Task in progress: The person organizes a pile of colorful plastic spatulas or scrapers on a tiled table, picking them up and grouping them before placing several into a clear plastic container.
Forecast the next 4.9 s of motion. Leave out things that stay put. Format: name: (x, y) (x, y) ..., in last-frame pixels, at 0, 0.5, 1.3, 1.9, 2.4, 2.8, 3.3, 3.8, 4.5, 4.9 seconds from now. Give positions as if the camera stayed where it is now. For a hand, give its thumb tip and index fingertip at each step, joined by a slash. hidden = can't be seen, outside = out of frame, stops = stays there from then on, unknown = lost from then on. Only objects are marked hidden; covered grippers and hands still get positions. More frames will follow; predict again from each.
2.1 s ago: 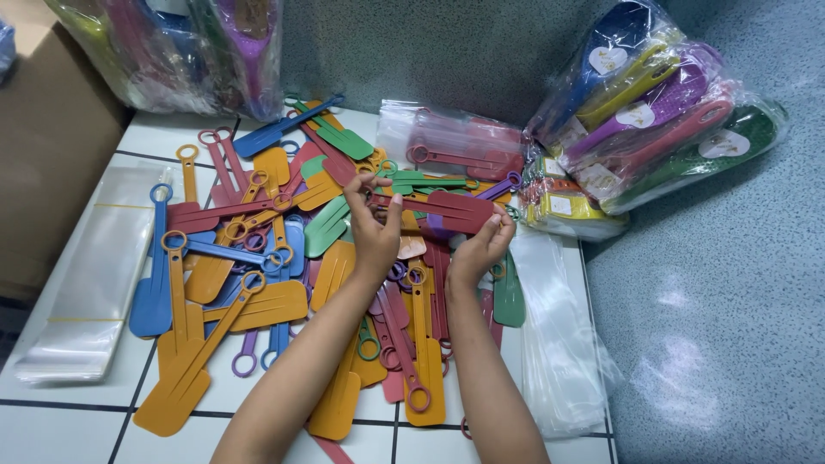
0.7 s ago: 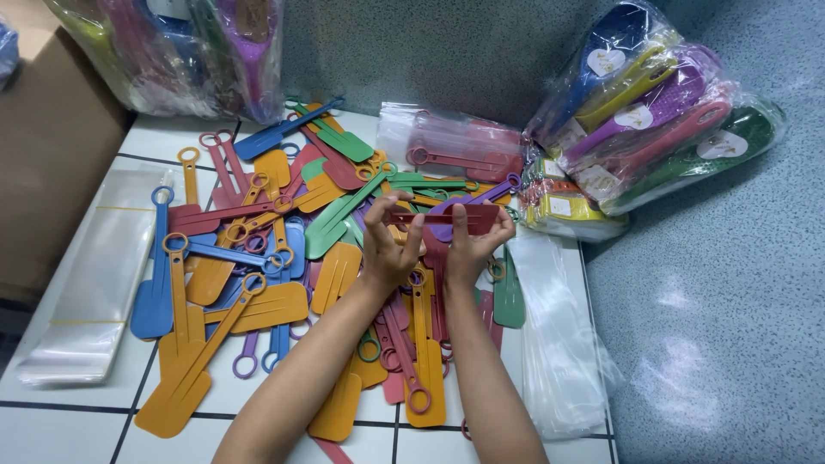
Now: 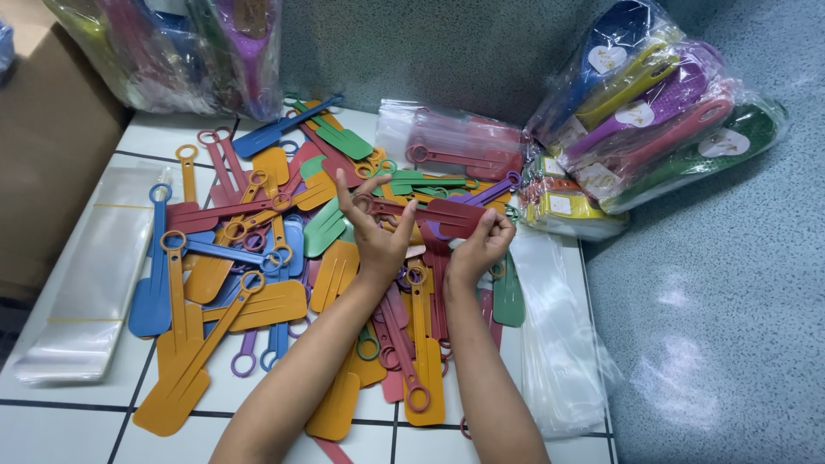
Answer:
red plastic spatula: (429, 213) (424, 206) (425, 201) (417, 200) (415, 201) (418, 202) (417, 202) (416, 206) (426, 201) (430, 196)
left hand: (411, 202)/(338, 170) (374, 189)/(371, 177) (420, 206)/(372, 168) (396, 193)/(345, 171) (361, 188)/(359, 176) (353, 190)/(367, 183) (348, 191)/(363, 174) (366, 194)/(339, 165) (376, 193)/(365, 174) (381, 192)/(370, 180)
right hand: (496, 212)/(494, 218) (479, 210)/(485, 198) (461, 198)/(480, 202) (472, 205)/(467, 207) (476, 207)/(471, 211) (480, 207)/(475, 211) (496, 213)/(487, 212) (503, 217)/(489, 220) (446, 213)/(486, 195) (459, 208)/(491, 206)

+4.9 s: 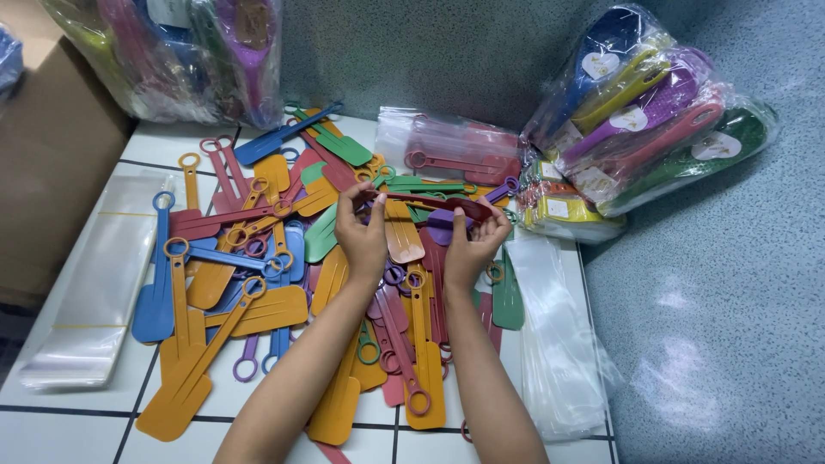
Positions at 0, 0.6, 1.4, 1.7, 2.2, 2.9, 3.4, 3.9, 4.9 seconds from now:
red plastic spatula: (428, 200) (426, 187) (423, 188) (421, 193) (419, 207) (414, 229) (428, 218) (424, 202) (417, 206)
left hand: (380, 196)/(369, 184) (381, 193)/(371, 189) (374, 193)/(365, 185) (366, 194)/(350, 172) (351, 198)/(356, 173) (366, 199)/(383, 178) (413, 213)/(392, 172) (397, 197)/(365, 183) (386, 193)/(326, 172)
right hand: (457, 211)/(488, 209) (451, 227)/(480, 207) (452, 235)/(473, 210) (466, 233)/(488, 207) (485, 235)/(483, 207) (486, 234)/(474, 208) (498, 230)/(502, 210) (482, 225)/(488, 197) (471, 213)/(471, 208)

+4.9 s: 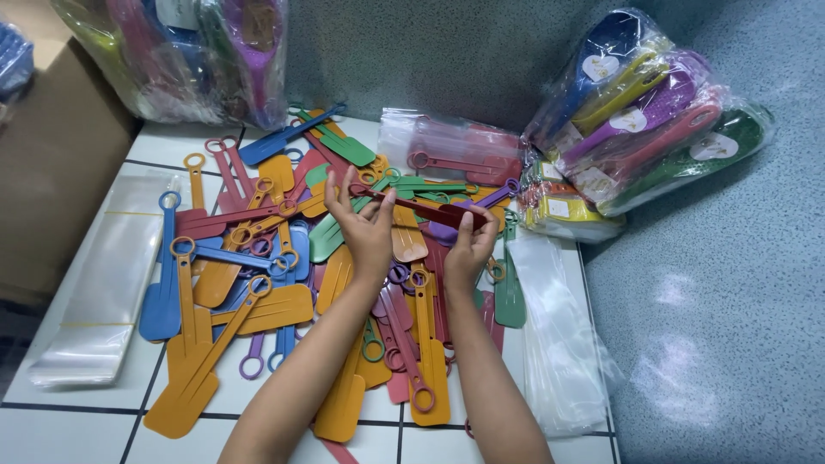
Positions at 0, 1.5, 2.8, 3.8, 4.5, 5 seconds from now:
red plastic spatula: (420, 208) (396, 209) (398, 212) (400, 223) (382, 213) (402, 226)
clear plastic sleeve: hidden hidden (530, 297) (484, 249) (481, 210) (473, 189)
left hand: (390, 194)/(331, 173) (402, 203)/(393, 192) (404, 203)/(403, 198) (416, 208)/(417, 201) (384, 191)/(391, 189) (415, 206)/(424, 209)
right hand: (474, 215)/(474, 210) (478, 244)/(503, 219) (480, 223)/(480, 218) (435, 229)/(448, 207) (488, 221)/(504, 230) (478, 213)/(472, 218)

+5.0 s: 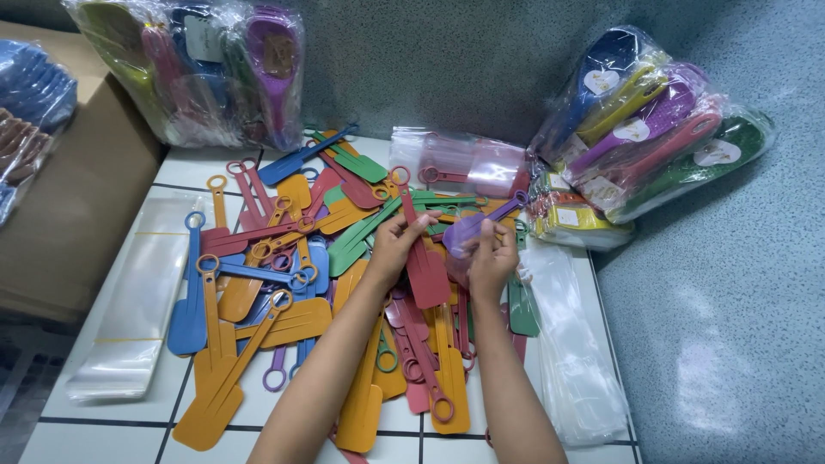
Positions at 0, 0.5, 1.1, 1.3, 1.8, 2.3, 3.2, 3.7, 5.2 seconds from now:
red plastic spatula: (418, 237) (413, 237) (405, 232) (405, 220) (410, 217) (414, 213) (415, 218) (416, 217) (431, 222)
clear plastic sleeve: (483, 200) (446, 188) (441, 196) (479, 209) (531, 218) (548, 219) stops
left hand: (430, 217)/(437, 220) (422, 211)/(431, 220) (399, 202)/(405, 187) (399, 202)/(405, 191) (416, 207)/(414, 197) (413, 211)/(412, 201) (415, 215)/(418, 212) (417, 217)/(418, 209) (432, 231)/(431, 220)
right hand: (489, 223)/(483, 228) (446, 238)/(450, 229) (430, 244)/(430, 239) (459, 228)/(456, 224) (513, 238)/(517, 229) (501, 222)/(492, 222) (504, 222)/(490, 229) (509, 222)/(492, 228) (515, 222)/(496, 229)

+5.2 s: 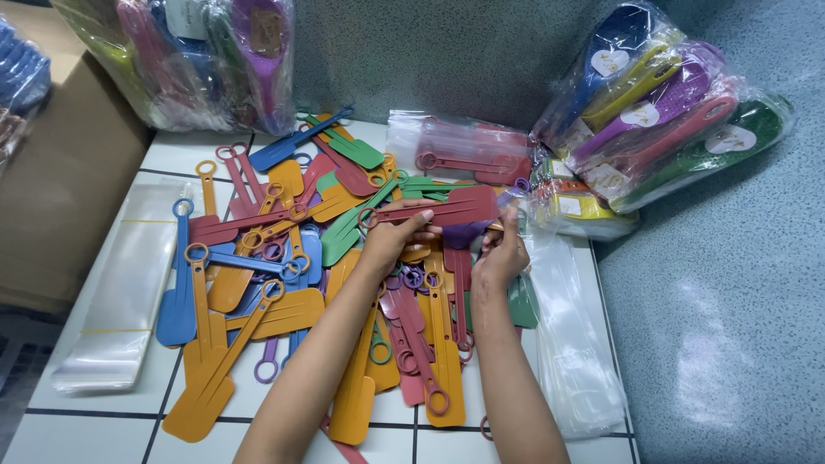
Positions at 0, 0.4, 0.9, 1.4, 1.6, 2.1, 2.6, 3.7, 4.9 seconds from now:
red plastic spatula: (429, 210) (432, 214) (431, 213) (434, 213) (435, 213) (462, 207) (494, 219) (466, 219) (507, 231)
clear plastic sleeve: (548, 206) (540, 211) (524, 211) (514, 208) (506, 208) (483, 209) (492, 218) (462, 216) (489, 226)
left hand: (430, 220)/(429, 208) (429, 220)/(430, 212) (428, 221)/(428, 211) (432, 216)/(431, 214) (429, 218)/(428, 212) (386, 190)/(397, 191) (416, 201)/(424, 204) (395, 192)/(394, 190) (431, 206)/(428, 206)
right hand: (516, 211)/(496, 218) (513, 213)/(498, 216) (500, 212)/(484, 221) (471, 209)/(458, 239) (463, 211)/(454, 239) (494, 212)/(471, 238) (468, 212)/(452, 228) (535, 225)/(517, 232) (527, 223)/(499, 225)

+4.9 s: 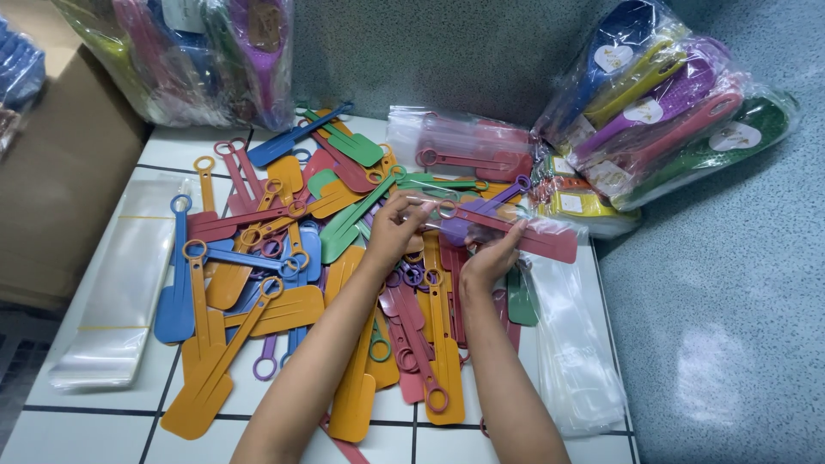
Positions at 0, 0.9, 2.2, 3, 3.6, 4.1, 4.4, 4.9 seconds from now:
red plastic spatula: (508, 228) (510, 225) (481, 144) stops
clear plastic sleeve: (490, 223) (490, 221) (465, 139) stops
left hand: (432, 203)/(429, 203) (433, 209)/(409, 191) (436, 166)/(433, 155) (455, 173)/(460, 171) (458, 158)/(443, 122) (418, 152)/(414, 125) (375, 196)/(360, 184) (311, 187)/(302, 183)
right hand: (528, 220)/(500, 223) (498, 210)/(481, 222) (508, 215)/(460, 221) (502, 212)/(457, 222) (501, 213)/(458, 222) (486, 209)/(458, 223) (476, 210)/(458, 223) (476, 211)/(459, 223)

